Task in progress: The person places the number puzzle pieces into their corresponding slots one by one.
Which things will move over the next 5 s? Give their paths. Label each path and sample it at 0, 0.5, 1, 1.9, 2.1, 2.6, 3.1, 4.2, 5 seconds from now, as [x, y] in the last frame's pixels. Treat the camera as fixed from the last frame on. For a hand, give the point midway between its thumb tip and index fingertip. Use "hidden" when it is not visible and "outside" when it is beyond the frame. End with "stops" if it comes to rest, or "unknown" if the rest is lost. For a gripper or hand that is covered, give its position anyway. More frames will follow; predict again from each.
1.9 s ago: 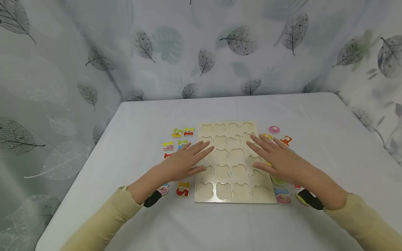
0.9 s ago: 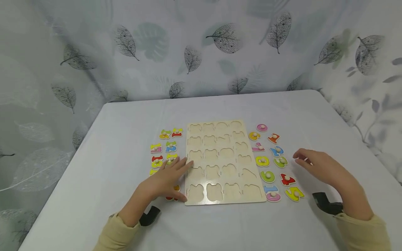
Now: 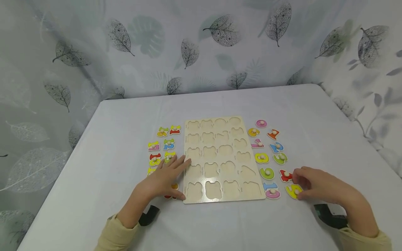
yellow number 5 puzzle piece: [294, 191] [291, 190] [291, 189] [248, 187] [248, 188] [249, 190] stops
blue and pink number 10 puzzle piece: [271, 190] [271, 190] [271, 190] hidden hidden hidden hidden [271, 191] [240, 183]
right hand: [297, 193] [294, 193] [294, 189] [251, 188] [251, 190] [251, 192] [257, 186] [270, 193] [242, 185]

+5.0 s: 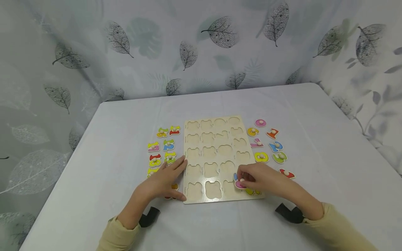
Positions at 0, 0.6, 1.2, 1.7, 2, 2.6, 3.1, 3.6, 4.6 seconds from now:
blue and pink number 10 puzzle piece: [240, 182] [230, 189] stops
red number 4 puzzle piece: [286, 174] [286, 174] [286, 174] [286, 174] [286, 174] [282, 171] [251, 170] [244, 172] [247, 173]
right hand: [241, 184] [229, 191] [230, 190] [259, 170] [280, 169] [281, 171] [253, 170] [245, 172] [250, 167]

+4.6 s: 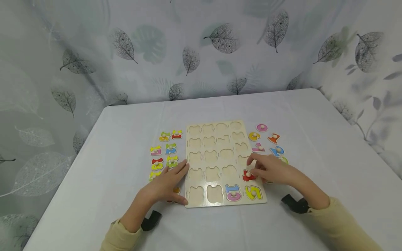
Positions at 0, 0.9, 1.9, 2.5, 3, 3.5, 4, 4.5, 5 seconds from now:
green number 9 puzzle piece: hidden [266, 175] [229, 168] stops
right hand: [252, 170] [267, 178] [231, 168] [230, 172] [230, 172] [229, 172] [248, 162] [276, 156] [283, 162]

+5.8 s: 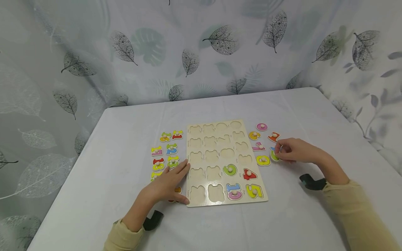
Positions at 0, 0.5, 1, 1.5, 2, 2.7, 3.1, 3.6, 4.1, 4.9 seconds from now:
green number 3 puzzle piece: [275, 155] [250, 154] [242, 158] [243, 159] stops
yellow number 8 puzzle piece: [263, 160] [263, 160] [263, 160] [263, 160] [263, 160] [263, 160] [263, 160] [262, 162] [262, 160] [229, 148]
right hand: [278, 157] [253, 155] [245, 159] [246, 160] [246, 160] [255, 152] [264, 152] [262, 162] [264, 160] [231, 146]

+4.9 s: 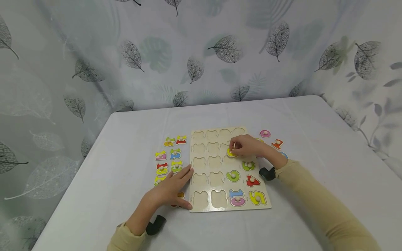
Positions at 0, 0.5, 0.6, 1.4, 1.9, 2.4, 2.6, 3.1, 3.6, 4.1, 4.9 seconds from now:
blue number 2 puzzle piece: [283, 155] [283, 155] [283, 155] [283, 155] [283, 155] [283, 155] [281, 156] [280, 156] [259, 147] [244, 148] [243, 152]
right hand: [234, 152] [230, 157] [230, 158] [239, 156] [270, 146] [281, 151] [281, 154] [282, 157] [262, 148] [247, 148] [246, 153]

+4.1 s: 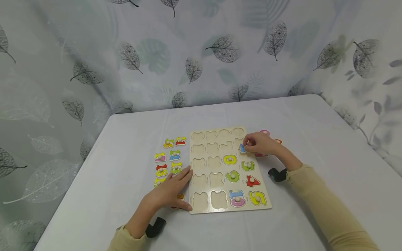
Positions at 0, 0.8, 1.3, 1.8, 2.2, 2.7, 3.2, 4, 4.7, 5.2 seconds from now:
pink number 7 puzzle piece: [260, 155] [260, 155] [260, 155] [260, 155] [260, 155] [261, 154] [262, 154] [245, 142] [227, 145] [226, 146]
right hand: [247, 148] [246, 153] [245, 153] [250, 148] [259, 145] [264, 156] [267, 156] [250, 144] [231, 146] [230, 147]

